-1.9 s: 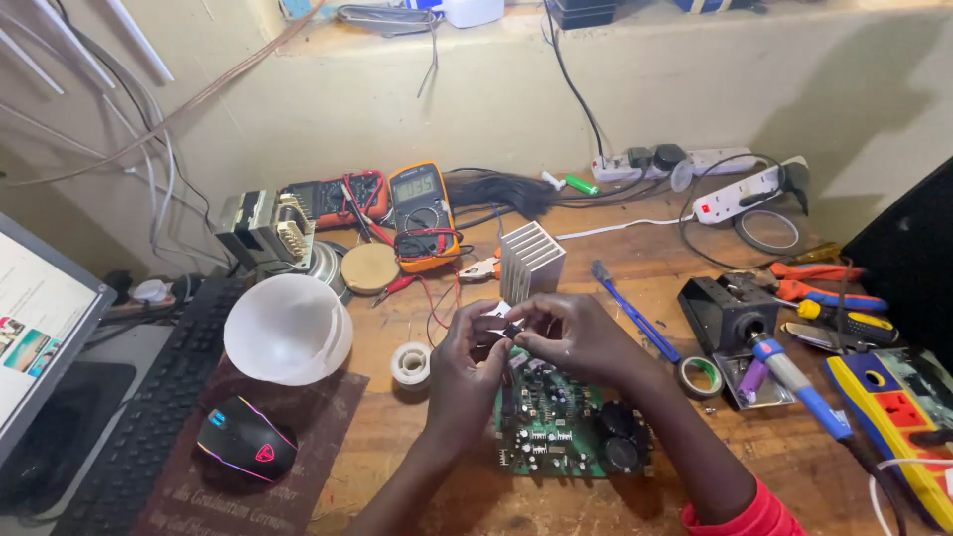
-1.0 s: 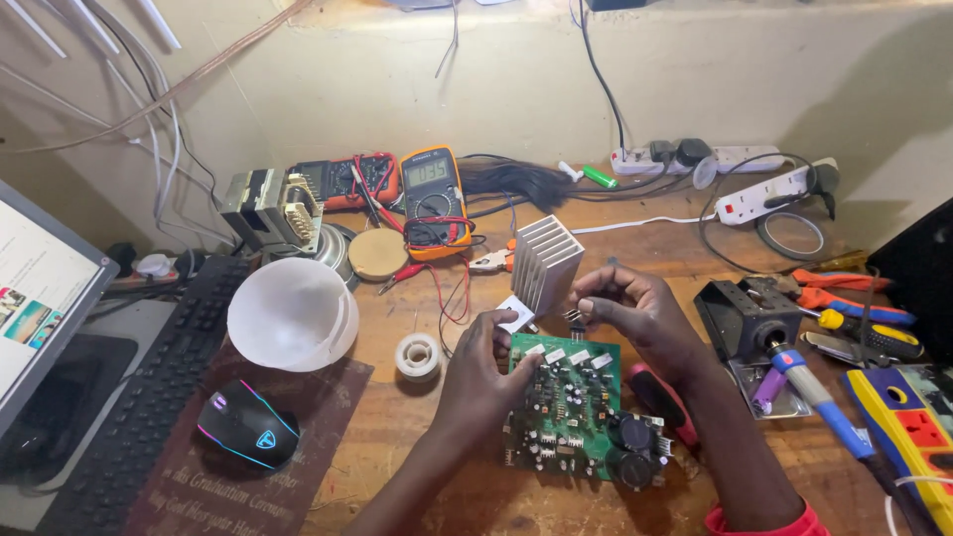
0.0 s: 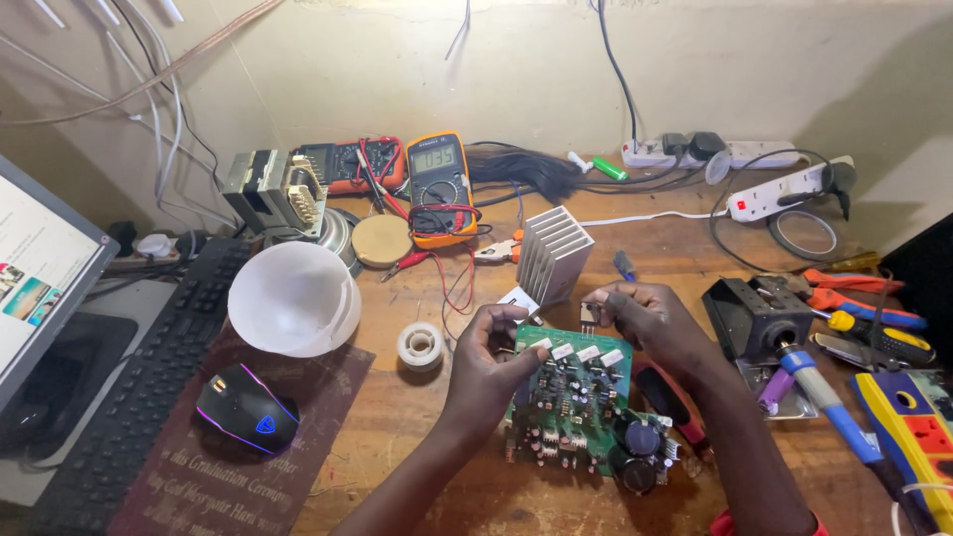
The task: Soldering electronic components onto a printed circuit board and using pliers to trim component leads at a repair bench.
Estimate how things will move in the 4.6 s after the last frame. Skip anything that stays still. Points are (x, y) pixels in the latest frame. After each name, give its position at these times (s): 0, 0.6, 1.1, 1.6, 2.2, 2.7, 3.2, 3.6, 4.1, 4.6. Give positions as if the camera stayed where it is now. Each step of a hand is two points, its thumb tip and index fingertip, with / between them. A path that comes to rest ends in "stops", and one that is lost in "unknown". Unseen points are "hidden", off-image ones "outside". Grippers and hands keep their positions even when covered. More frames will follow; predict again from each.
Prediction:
green printed circuit board: (581, 405) (577, 404) (563, 350) (569, 360) (563, 361) (563, 361) (564, 363) (558, 352) (545, 385) (537, 368)
black three-legged power transistor: (590, 314) (590, 316) (589, 349) (588, 390) (590, 413) (587, 417) (590, 425) (569, 326) (536, 299) (530, 284)
left hand: (542, 352)/(522, 316) (557, 359)/(544, 320) (553, 360)/(550, 337) (521, 404)/(528, 390) (539, 406)/(571, 413) (547, 397)/(571, 416) (560, 405)/(576, 424) (518, 368)/(547, 327) (512, 345)/(514, 298) (519, 337)/(508, 287)
right hand: (601, 288)/(594, 318) (594, 312)/(585, 304) (631, 321)/(623, 312) (611, 391)/(610, 376) (619, 416)/(615, 397) (620, 422)/(615, 401) (625, 433)/(618, 410) (616, 338)/(615, 314) (613, 318)/(595, 306) (566, 328)/(553, 310)

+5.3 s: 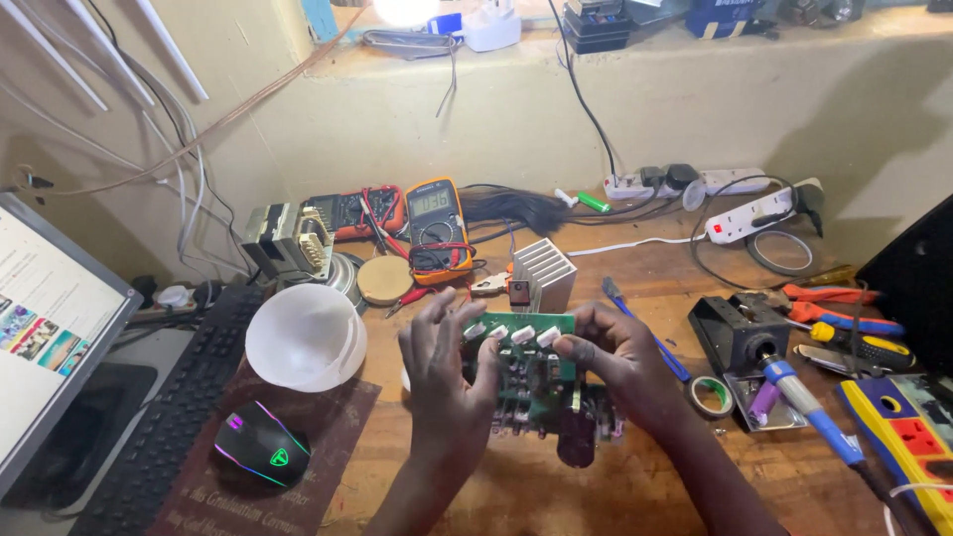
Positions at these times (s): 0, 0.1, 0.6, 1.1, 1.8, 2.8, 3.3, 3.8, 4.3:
green printed circuit board: (533, 378) (537, 373) (545, 356) (533, 379) (542, 379) (534, 390) (529, 387) stops
black three-legged power transistor: (520, 293) (523, 286) (523, 315) (511, 318) (527, 323) (522, 314) (503, 316) hidden hidden
blue soldering iron: (804, 404) (804, 404) (804, 404) (804, 404) (804, 404) (804, 404) (872, 365) (948, 416) (642, 340)
left hand: (487, 343)/(486, 308) (492, 342)/(488, 300) (529, 330)/(549, 315) (508, 328)/(532, 305) (524, 310)/(537, 314) (510, 307)/(533, 302) (510, 340)/(525, 303) (503, 328)/(521, 306) (494, 318)/(509, 296)
right hand: (559, 341)/(564, 345) (564, 343)/(583, 355) (511, 410)/(548, 397) (574, 324)/(569, 309) (597, 331)/(598, 324) (793, 407)/(776, 432) (896, 352)/(859, 346) outside/(950, 398) (643, 325)/(618, 323)

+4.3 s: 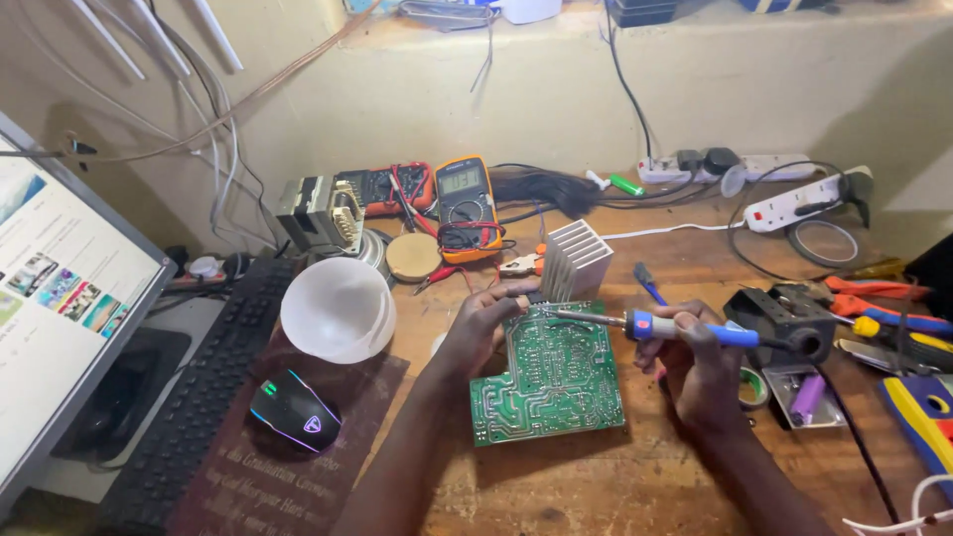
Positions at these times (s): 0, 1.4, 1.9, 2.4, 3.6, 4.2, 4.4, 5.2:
green printed circuit board: (554, 375) (554, 386) (557, 386) (561, 380) (574, 383) (572, 382) (578, 381) (585, 371)
blue soldering iron: (677, 329) (673, 301) (688, 307) (694, 312) (702, 308) (697, 312) (699, 311) (713, 293)
left hand: (525, 302)/(540, 279) (537, 300)/(554, 294) (545, 295)/(557, 298) (542, 294)/(555, 300) (557, 304)/(549, 328) (555, 302)/(547, 331) (554, 305)/(547, 332) (538, 299)/(548, 321)
right hand: (682, 313)/(654, 311) (686, 291)/(675, 318) (703, 300)/(683, 309) (708, 308)/(697, 314) (720, 303)/(709, 318) (721, 307)/(707, 316) (722, 309)/(706, 318) (744, 289)/(718, 294)

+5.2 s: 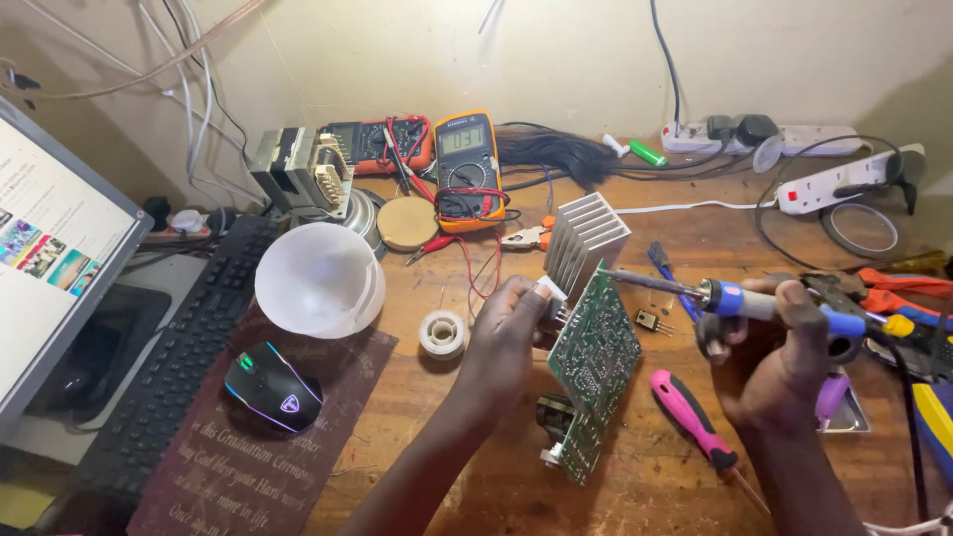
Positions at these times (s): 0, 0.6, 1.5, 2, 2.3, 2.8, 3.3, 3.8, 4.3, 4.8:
green printed circuit board: (591, 372) (507, 333) (510, 329) (514, 323) (523, 323) stops
black three-legged power transistor: (557, 311) (448, 289) (475, 289) (471, 299) (480, 303) (478, 305) (474, 307) (479, 309) hidden hidden
blue soldering iron: (765, 307) (653, 366) (643, 399) (644, 399) (645, 397) (650, 395) (654, 400) (659, 397) (663, 379) (681, 354)
left hand: (543, 287)/(552, 312) (426, 277)/(438, 294) (489, 276)/(494, 309) (482, 286)/(492, 321) (489, 287)/(501, 322) (487, 291)/(499, 328) (486, 290)/(495, 329) (490, 293)/(502, 330) stops
right hand: (787, 291)/(753, 293) (647, 357)/(653, 343) (624, 372)/(643, 376) (619, 371)/(639, 378) (620, 366)/(640, 377) (621, 366)/(645, 380) (622, 374)/(644, 389) (624, 370)/(651, 384) (628, 351)/(650, 366) (640, 324)/(664, 341)

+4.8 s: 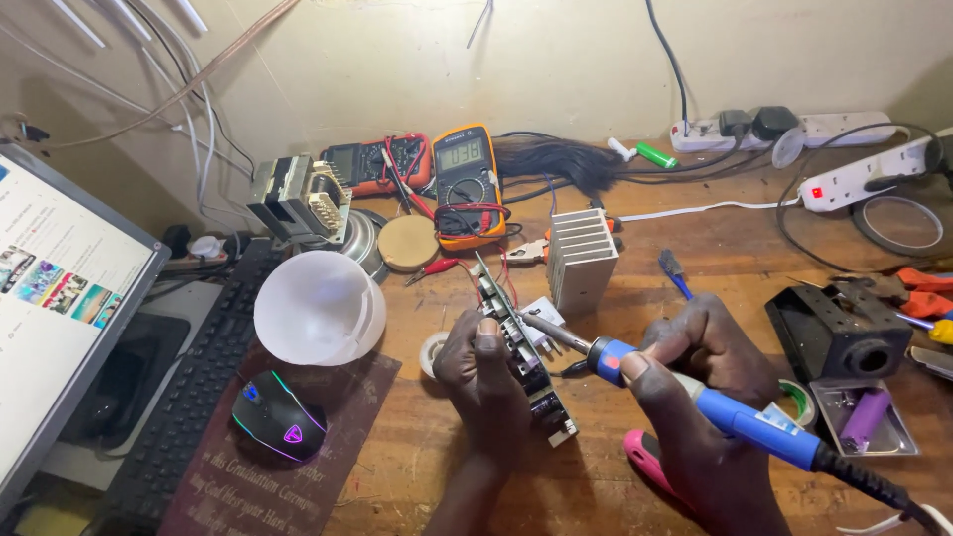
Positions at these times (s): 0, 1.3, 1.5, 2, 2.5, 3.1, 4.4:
blue soldering iron: (681, 390) (669, 422) (672, 408) (693, 376) (672, 351) (668, 365) (675, 367)
left hand: (484, 328)/(497, 364) (477, 333)/(489, 363) (481, 337)/(493, 361) (481, 337)/(497, 366) (477, 335)/(490, 369) (488, 340)/(494, 374) (497, 342)/(506, 380)
right hand: (634, 357)/(662, 374) (631, 389)/(659, 403) (634, 380)/(653, 392) (650, 340)/(672, 360) (655, 329)/(662, 332) (655, 341)/(668, 374) (662, 342)/(677, 379)

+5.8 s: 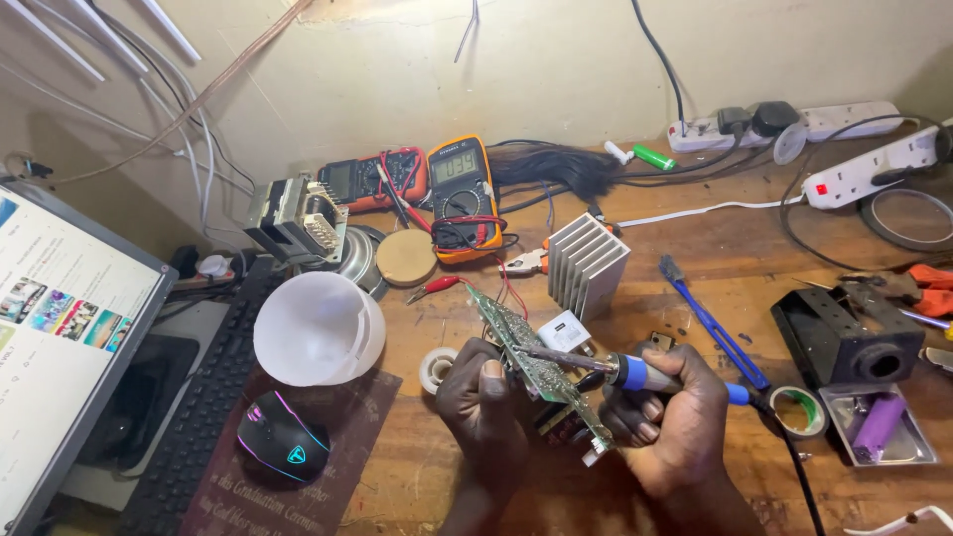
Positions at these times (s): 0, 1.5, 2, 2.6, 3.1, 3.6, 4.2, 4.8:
green printed circuit board: (536, 366) (522, 376) (524, 383) (488, 368) (483, 371) (482, 386) stops
black three-legged power transistor: hidden hidden (498, 392) (447, 339) hidden hidden hidden hidden
blue soldering iron: (670, 381) (650, 369) (652, 374) (630, 419) (591, 426) (581, 418) (579, 419) (589, 409)
left hand: (492, 363)/(502, 407) (486, 425)/(495, 356) (509, 421)/(496, 379) (477, 379)/(446, 322) (439, 358)/(434, 317) (444, 360)/(454, 328) stops
right hand: (650, 353)/(665, 392) (636, 367)/(656, 342) (618, 369)/(654, 349) (608, 417)/(635, 391) (563, 422)/(586, 404) (556, 408)/(577, 397) (553, 405)/(574, 399) (565, 404)/(587, 390)

